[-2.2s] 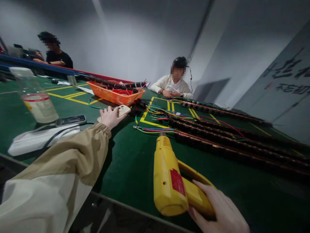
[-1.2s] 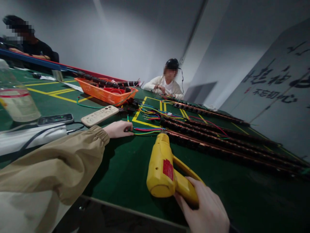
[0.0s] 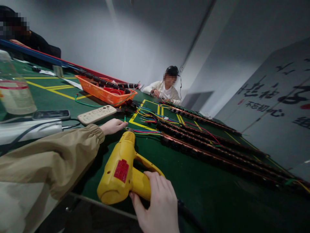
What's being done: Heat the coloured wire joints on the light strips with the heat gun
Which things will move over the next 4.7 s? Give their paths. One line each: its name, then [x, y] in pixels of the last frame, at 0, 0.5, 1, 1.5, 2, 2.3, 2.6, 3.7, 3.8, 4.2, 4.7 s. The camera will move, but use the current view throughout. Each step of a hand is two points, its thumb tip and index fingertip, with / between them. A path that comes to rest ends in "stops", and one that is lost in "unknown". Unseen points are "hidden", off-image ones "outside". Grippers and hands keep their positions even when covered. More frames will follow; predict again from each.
yellow heat gun: [122, 171] [116, 169] [150, 171] [156, 169] [133, 170] [116, 168] [115, 167] [155, 169] [149, 169] [127, 169] [113, 167]
right hand: [136, 190]/[143, 175] [130, 188]/[137, 169] [160, 192]/[171, 183] [162, 191]/[175, 184] [143, 189]/[155, 180] [130, 187]/[140, 176] [130, 188]/[140, 176] [164, 193]/[176, 184] [157, 193]/[170, 182] [135, 191]/[150, 177] [121, 190]/[138, 174]

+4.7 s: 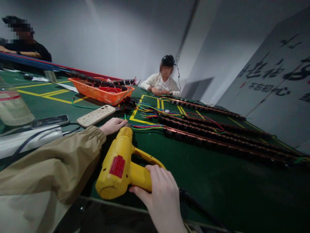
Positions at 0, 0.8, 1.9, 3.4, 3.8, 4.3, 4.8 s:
yellow heat gun: [118, 167] [154, 167] [144, 165] [124, 165] [155, 163] [163, 162] [144, 161]
right hand: [129, 188]/[144, 170] [169, 187]/[177, 178] [158, 187]/[168, 175] [108, 204]/[135, 148] [145, 190]/[164, 151] [151, 187]/[173, 152] [129, 192]/[155, 151]

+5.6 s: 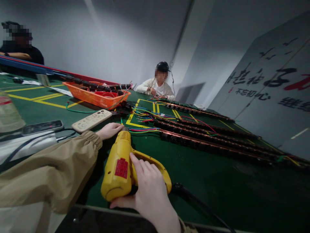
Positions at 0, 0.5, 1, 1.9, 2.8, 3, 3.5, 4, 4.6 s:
yellow heat gun: [122, 167] [147, 167] [159, 163] [143, 165] [116, 167] [122, 168] [150, 165] [156, 164] [150, 167]
right hand: [121, 192]/[131, 154] [138, 205]/[155, 156] [150, 189]/[169, 155] [129, 198]/[152, 155] [116, 188]/[128, 153] [124, 188]/[132, 155] [139, 198]/[159, 154] [146, 191]/[167, 156] [139, 195]/[159, 158]

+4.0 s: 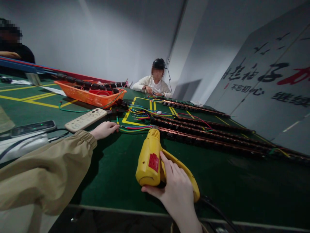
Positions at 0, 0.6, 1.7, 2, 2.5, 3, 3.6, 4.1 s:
yellow heat gun: [151, 161] [145, 164] [113, 169] [135, 166] [150, 160] [147, 158] [126, 165] [109, 164]
right hand: [142, 188]/[162, 153] [135, 192]/[155, 155] [108, 196]/[125, 157] [122, 204]/[145, 154] [139, 186]/[160, 152] [136, 182]/[158, 150] [110, 198]/[137, 154] [92, 199]/[121, 151]

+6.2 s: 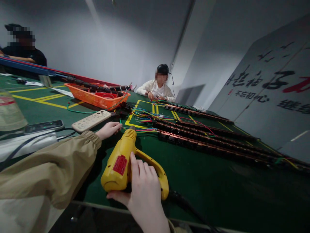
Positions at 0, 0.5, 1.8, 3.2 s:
yellow heat gun: [121, 164] [112, 165] [150, 161] [121, 167]
right hand: [103, 197]/[132, 153] [102, 193]/[124, 153] [138, 183]/[159, 152] [126, 194]/[137, 159]

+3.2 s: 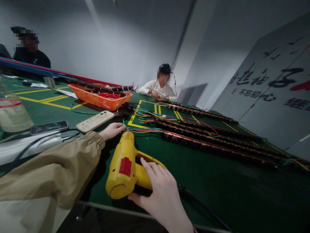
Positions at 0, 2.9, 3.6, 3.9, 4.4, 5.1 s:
yellow heat gun: [125, 168] [117, 165] [138, 165] [152, 158] [152, 159] [139, 161]
right hand: [130, 195]/[141, 160] [138, 189]/[142, 171] [159, 187]/[163, 173] [167, 182]/[173, 173] [167, 183]/[174, 173] [157, 184]/[161, 173]

